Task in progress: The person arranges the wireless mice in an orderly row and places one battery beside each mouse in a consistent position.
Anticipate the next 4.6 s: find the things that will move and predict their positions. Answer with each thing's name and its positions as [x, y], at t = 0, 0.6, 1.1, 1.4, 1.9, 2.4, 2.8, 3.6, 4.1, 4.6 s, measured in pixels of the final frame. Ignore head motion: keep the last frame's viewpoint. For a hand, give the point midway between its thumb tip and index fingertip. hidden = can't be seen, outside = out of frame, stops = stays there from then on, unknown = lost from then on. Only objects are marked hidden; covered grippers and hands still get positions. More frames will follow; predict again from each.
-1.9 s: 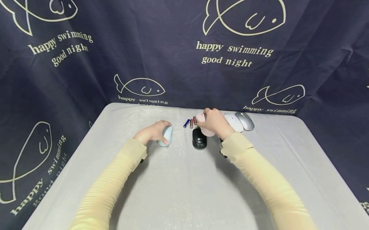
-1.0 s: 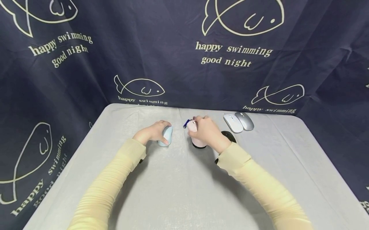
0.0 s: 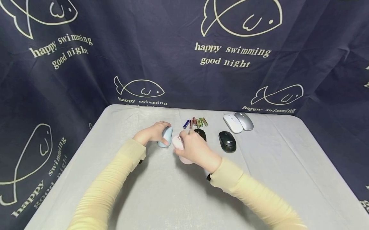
pink wireless mouse: [182, 149] [174, 159] [168, 166] [167, 170] stops
right hand: [181, 145] [172, 155] [167, 162] [165, 167] [165, 168] [165, 167] [169, 173] [171, 175] [171, 175] [166, 174]

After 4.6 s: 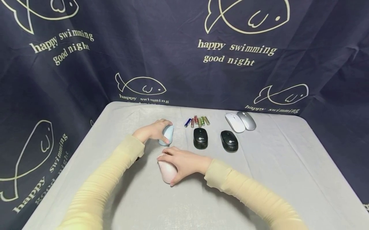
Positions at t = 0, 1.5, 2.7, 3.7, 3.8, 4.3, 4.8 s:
pink wireless mouse: [168, 170] [158, 169] [158, 167] stops
right hand: [167, 173] [157, 170] [157, 170] [158, 168] [159, 166] [172, 151] [187, 138]

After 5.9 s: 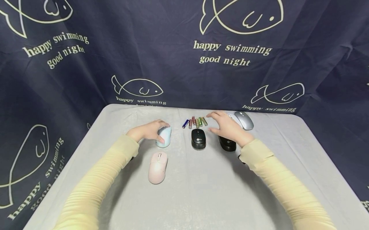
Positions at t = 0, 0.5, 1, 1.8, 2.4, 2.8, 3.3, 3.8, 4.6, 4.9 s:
right hand: [211, 123] [220, 122] [228, 121] [233, 118] [232, 118] [232, 120] [232, 120] [232, 119] stops

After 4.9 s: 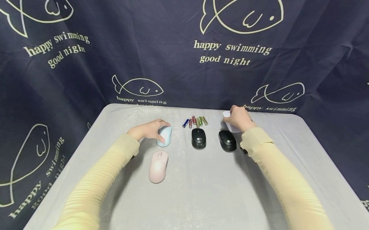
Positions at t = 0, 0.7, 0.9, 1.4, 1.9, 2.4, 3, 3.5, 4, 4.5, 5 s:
white wireless mouse: [231, 121] [226, 126] [224, 128] [217, 136] [211, 143] [207, 151] [203, 161] [201, 165] stops
right hand: [232, 116] [226, 118] [224, 120] [217, 128] [211, 135] [206, 143] [202, 153] [200, 157] [199, 157] [200, 157] [199, 166]

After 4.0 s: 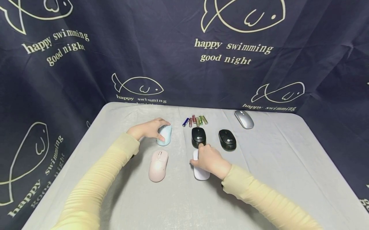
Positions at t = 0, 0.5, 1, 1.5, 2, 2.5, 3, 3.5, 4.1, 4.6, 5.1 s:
right hand: [199, 156] [200, 156] [199, 165] [200, 169] [199, 170] [199, 170] [199, 169] [204, 153] [213, 137] [218, 130] [223, 125]

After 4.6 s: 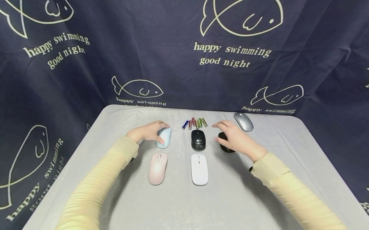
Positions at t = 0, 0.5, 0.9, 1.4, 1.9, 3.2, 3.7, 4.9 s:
right hand: [218, 132] [222, 128] [227, 123] [233, 118] [237, 117] [243, 118] stops

